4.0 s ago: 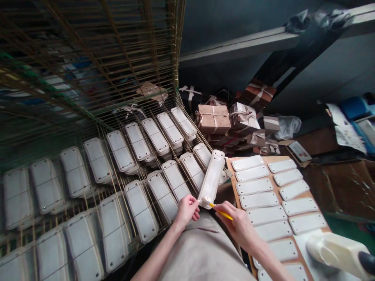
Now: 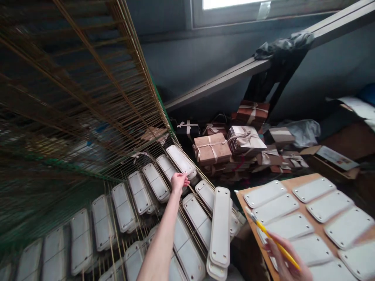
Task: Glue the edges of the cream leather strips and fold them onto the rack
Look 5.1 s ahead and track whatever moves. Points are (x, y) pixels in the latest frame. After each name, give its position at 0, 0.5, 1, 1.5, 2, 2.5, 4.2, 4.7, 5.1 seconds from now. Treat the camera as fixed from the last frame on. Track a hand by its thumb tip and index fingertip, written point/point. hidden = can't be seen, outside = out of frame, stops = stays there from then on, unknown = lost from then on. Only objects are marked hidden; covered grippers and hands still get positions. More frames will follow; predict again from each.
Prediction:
yellow-handled glue brush: (271, 238) (236, 208) (235, 260) (230, 211) (233, 256) (235, 269) hidden hidden (260, 250)
cream leather strip: (220, 226) (221, 228) (220, 227) (220, 228) (221, 227) (222, 228) (183, 185) (167, 171) (168, 171)
left hand: (188, 172)/(184, 175) (215, 253)/(211, 256) (215, 253)/(212, 257) (214, 254)/(213, 258) (213, 255)/(213, 259) (213, 255)/(213, 259) (174, 209)/(171, 206) (170, 181)/(166, 185) unknown
right hand: (271, 249)/(269, 238) (237, 213)/(231, 207) (240, 271)/(231, 264) (231, 217)/(226, 213) (235, 258)/(232, 257) (237, 277)/(229, 272) unknown

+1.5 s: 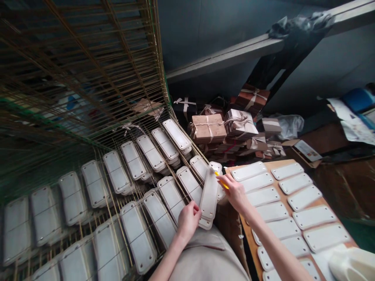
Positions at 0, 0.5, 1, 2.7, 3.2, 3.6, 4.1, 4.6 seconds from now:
yellow-handled glue brush: (221, 179) (220, 210) (220, 219) hidden hidden (240, 207) (225, 191) (219, 222)
cream leather strip: (210, 191) (211, 191) (212, 191) (182, 152) (162, 142) stops
left hand: (201, 211)/(200, 214) (200, 212)/(200, 214) (200, 212)/(200, 214) (173, 172)/(169, 170) (166, 152)/(161, 155) unknown
right hand: (221, 183)/(217, 180) (221, 211)/(218, 211) (221, 223)/(215, 221) unknown

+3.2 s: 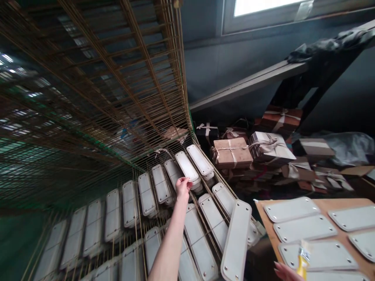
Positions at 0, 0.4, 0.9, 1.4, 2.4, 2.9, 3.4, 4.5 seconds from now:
yellow-handled glue brush: hidden (282, 262) (257, 234) (252, 277) (247, 277) (255, 243) (255, 249) (263, 225)

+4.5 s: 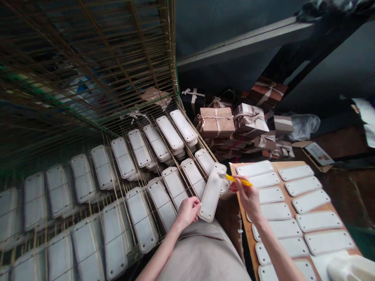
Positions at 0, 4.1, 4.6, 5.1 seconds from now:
yellow-handled glue brush: (236, 180) outside outside outside
right hand: (237, 181)/(233, 178) outside/(361, 275) outside outside

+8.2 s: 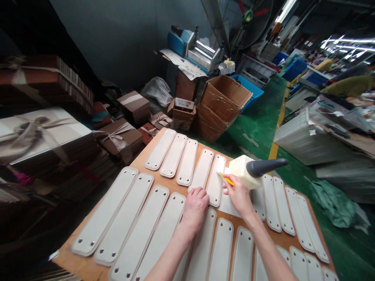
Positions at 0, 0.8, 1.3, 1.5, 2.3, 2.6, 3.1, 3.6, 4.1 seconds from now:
yellow-handled glue brush: (227, 180) (226, 174) (228, 188) (224, 183) (227, 183) (228, 165) (229, 197) (224, 183) (215, 157)
left hand: (210, 202)/(209, 204) (210, 201)/(210, 204) (209, 201)/(210, 202) (208, 201)/(210, 203) (208, 201)/(209, 204) (208, 201)/(209, 205) (209, 201)/(209, 204) (208, 201)/(210, 204) (192, 197)/(195, 196)
right hand: (223, 179)/(221, 176) (223, 174)/(220, 171) (225, 190)/(221, 186) (222, 186)/(217, 181) (225, 183)/(222, 182) (225, 165)/(223, 163) (228, 195)/(223, 194) (222, 182)/(219, 180) (213, 157)/(211, 155)

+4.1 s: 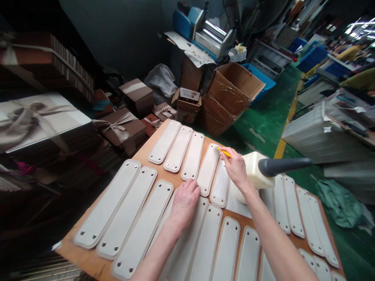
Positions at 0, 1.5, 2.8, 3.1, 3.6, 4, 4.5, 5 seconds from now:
yellow-handled glue brush: (224, 152) (217, 188) (201, 156) (206, 136) (199, 171) (195, 147) (187, 155) (185, 155)
left hand: (197, 194)/(200, 192) (198, 192)/(199, 195) (185, 181)/(188, 182) (184, 181)/(187, 183) (184, 182)/(187, 182) (172, 174)/(176, 172) (172, 167)/(173, 169) (167, 162)/(169, 164)
right hand: (222, 153)/(219, 150) (217, 187)/(213, 186) (202, 153)/(202, 155) (204, 135)/(204, 135) (199, 172)/(196, 171) (194, 148)/(193, 147) (187, 163)/(178, 158) (181, 166)/(175, 163)

